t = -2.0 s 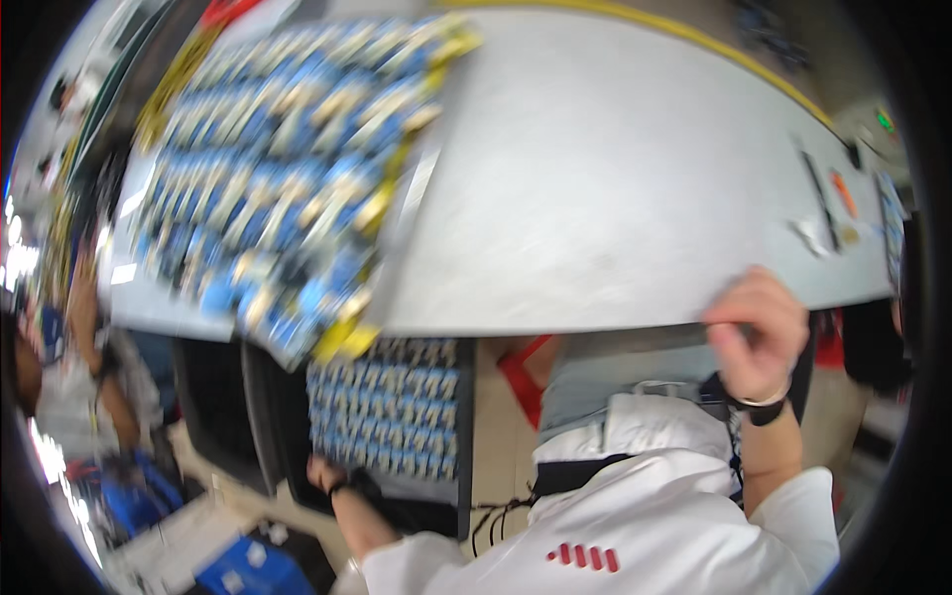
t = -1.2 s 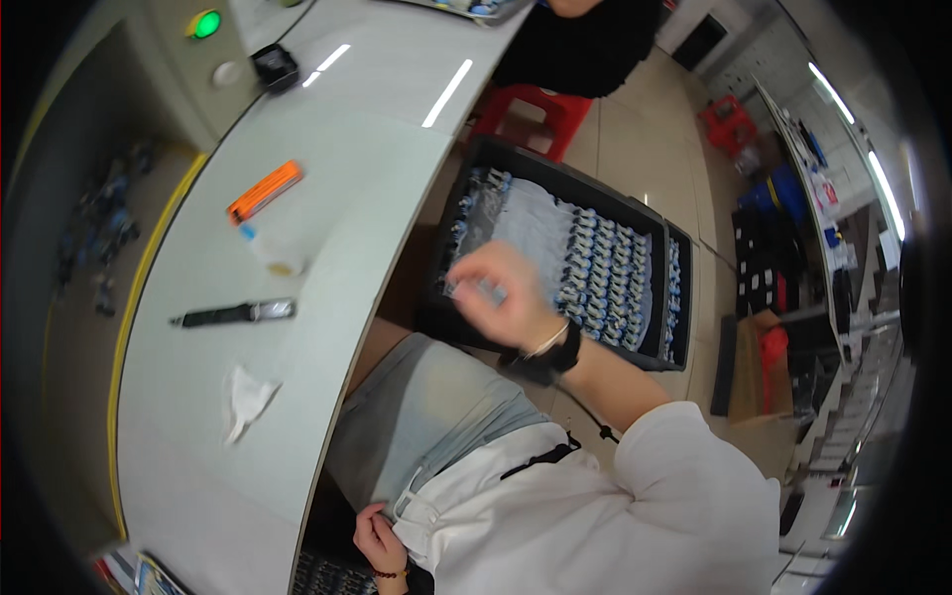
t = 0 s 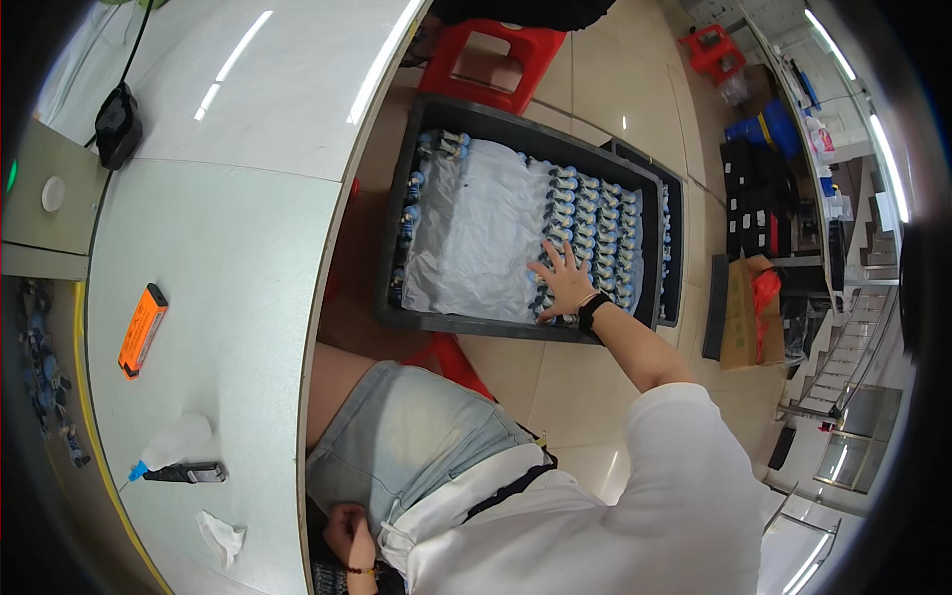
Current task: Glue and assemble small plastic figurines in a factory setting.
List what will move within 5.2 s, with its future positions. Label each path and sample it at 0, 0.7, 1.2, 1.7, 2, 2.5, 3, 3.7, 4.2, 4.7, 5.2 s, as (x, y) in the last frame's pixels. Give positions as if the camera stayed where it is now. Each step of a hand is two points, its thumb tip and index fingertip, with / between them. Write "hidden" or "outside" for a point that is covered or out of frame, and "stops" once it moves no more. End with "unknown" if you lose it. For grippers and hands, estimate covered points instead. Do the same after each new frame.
bunch of blue-haired figurines: (546, 290) (544, 283) (545, 271) (561, 260) (556, 255) outside (87, 515) stops
left hand: (357, 513)/(360, 512) (363, 515)/(365, 514) (376, 592)/(345, 593) outside/(250, 589) (460, 528)/(433, 512) outside outside outside outside stops
right hand: (544, 319)/(533, 266) (539, 310)/(540, 263) (542, 299)/(544, 261) (562, 273)/(559, 251) (556, 266)/(556, 240) outside (80, 516)/(77, 507) (100, 540)/(75, 512) (595, 195)/(611, 147) (551, 246)/(538, 188) (553, 238)/(543, 207)

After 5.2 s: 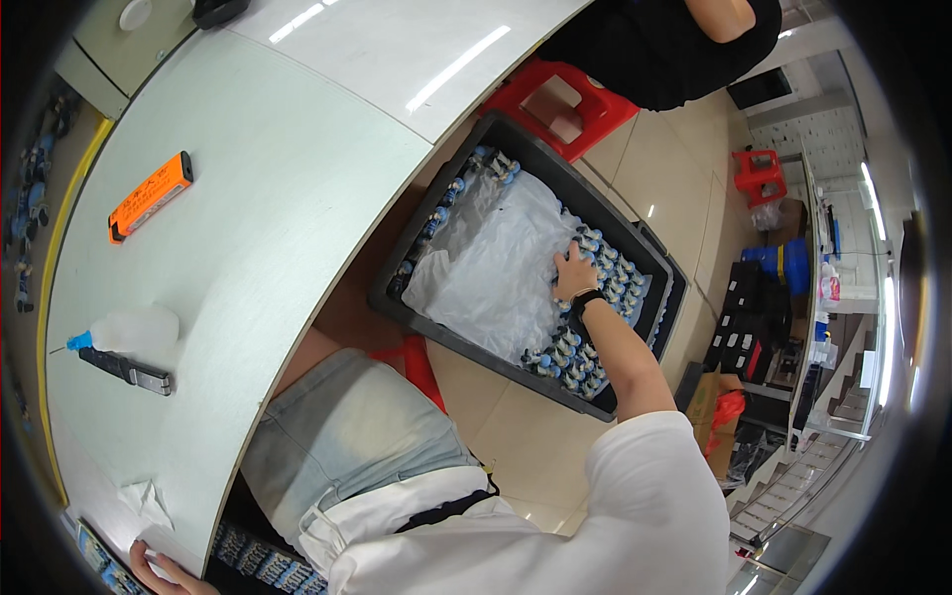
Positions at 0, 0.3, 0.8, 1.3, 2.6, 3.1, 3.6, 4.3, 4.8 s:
bunch of blue-haired figurines: hidden hidden hidden hidden hidden hidden hidden (586, 239) (577, 277)
left hand: (154, 556)/(141, 546) (159, 558)/(141, 544) (161, 560)/(142, 544) (162, 556)/(144, 542) (192, 543)/(165, 535) (197, 545)/(170, 537) (227, 561)/(154, 542) (193, 540)/(139, 532) (187, 535)/(136, 527)
right hand: (556, 290)/(558, 258) (564, 274)/(561, 256) (570, 268)/(573, 260) (579, 273)/(582, 267) unknown

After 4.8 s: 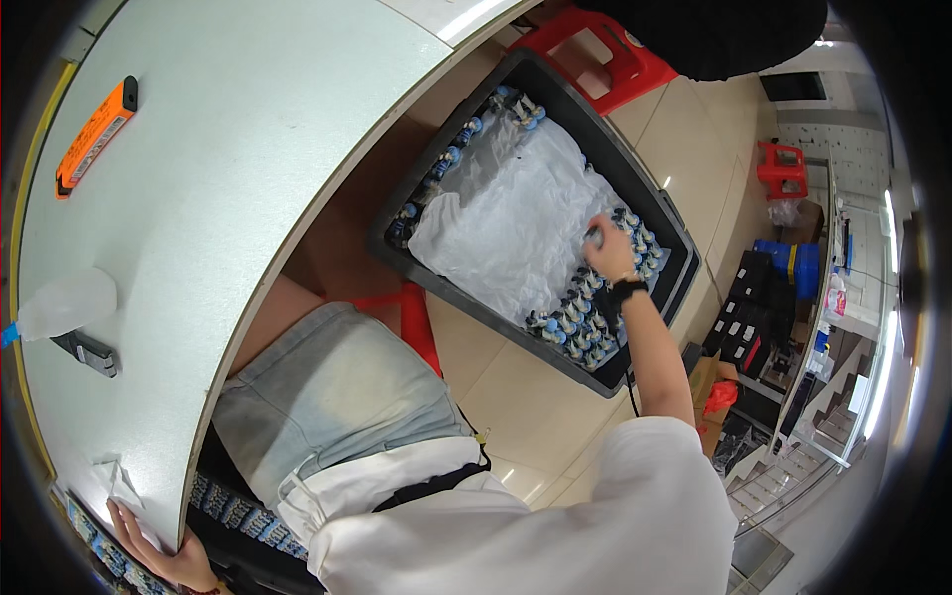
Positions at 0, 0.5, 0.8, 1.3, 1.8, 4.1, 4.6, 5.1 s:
bunch of blue-haired figurines: (597, 238) (549, 310) (591, 335) hidden (16, 315) hidden hidden hidden
left hand: (170, 506)/(119, 503) (167, 512)/(121, 492) (188, 520)/(139, 499) (204, 510)/(152, 489) (205, 509)/(159, 488) unknown
right hand: (589, 247)/(592, 230) (546, 318)/(549, 302) (566, 378)/(564, 330) unknown

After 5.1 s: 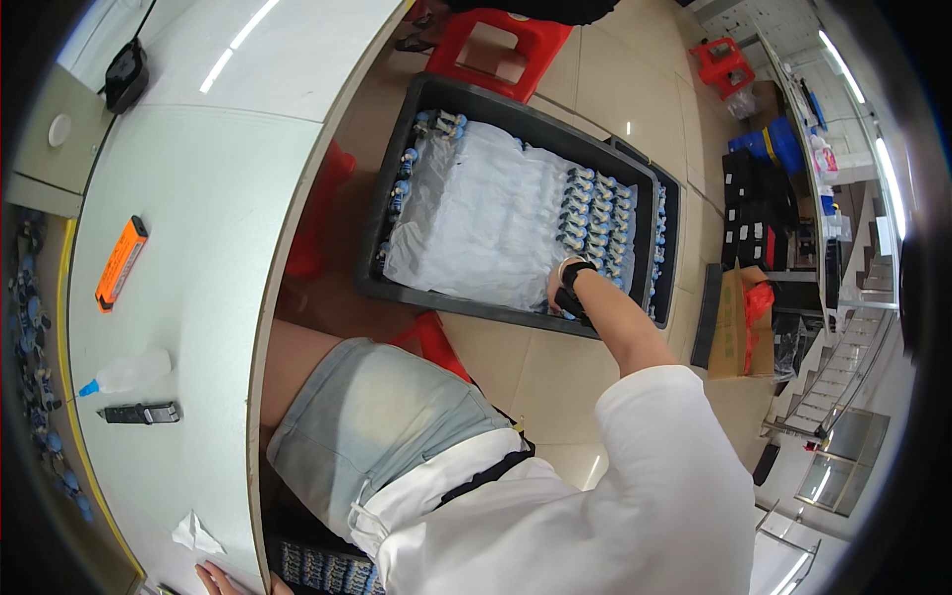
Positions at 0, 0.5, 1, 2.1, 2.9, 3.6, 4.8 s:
bunch of blue-haired figurines: (561, 292) (573, 289) (585, 229) hidden hidden hidden hidden
left hand: (258, 561)/(209, 567) (258, 562)/(211, 566) (255, 564)/(209, 562) (267, 558)/(231, 542) (265, 560)/(228, 543) (277, 562)/(230, 555) unknown
right hand: (560, 312)/(562, 310) (567, 309)/(574, 304) (570, 215)/(557, 215) unknown

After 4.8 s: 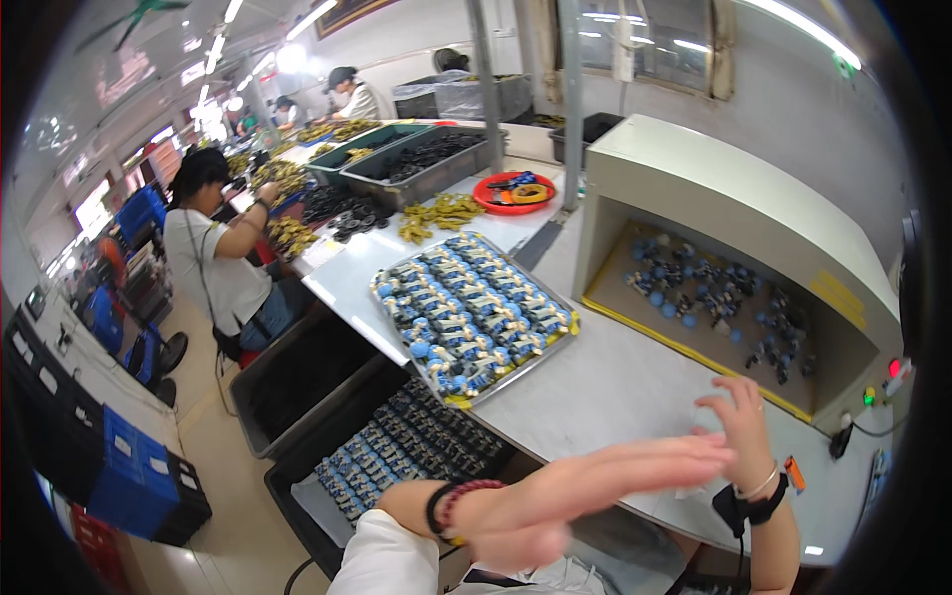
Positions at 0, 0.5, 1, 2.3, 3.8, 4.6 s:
right hand: (706, 427)/(712, 402) (709, 579)/(716, 572) outside outside outside outside/(657, 580)

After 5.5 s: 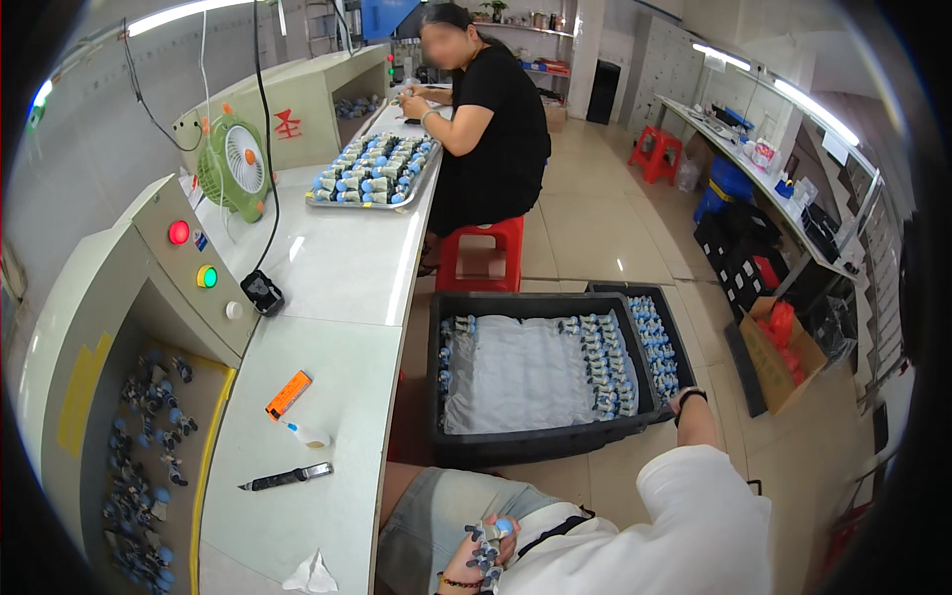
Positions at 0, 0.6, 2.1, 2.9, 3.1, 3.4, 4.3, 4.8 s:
bunch of blue-haired figurines: (489, 547) (486, 543) (459, 550) (462, 533) (462, 530) (471, 548) outside hidden
left hand: (490, 518)/(516, 529) (485, 521)/(494, 534) (469, 532)/(481, 516) (448, 522)/(473, 510) (446, 517)/(468, 509) (443, 534)/(468, 527) unknown
right hand: (670, 411)/(673, 411) (654, 410)/(656, 407) (496, 570)/(473, 555) (498, 549)/(486, 555) (491, 551)/(482, 560) (428, 542)/(423, 547) (345, 519)/(348, 518) (354, 519)/(356, 518)

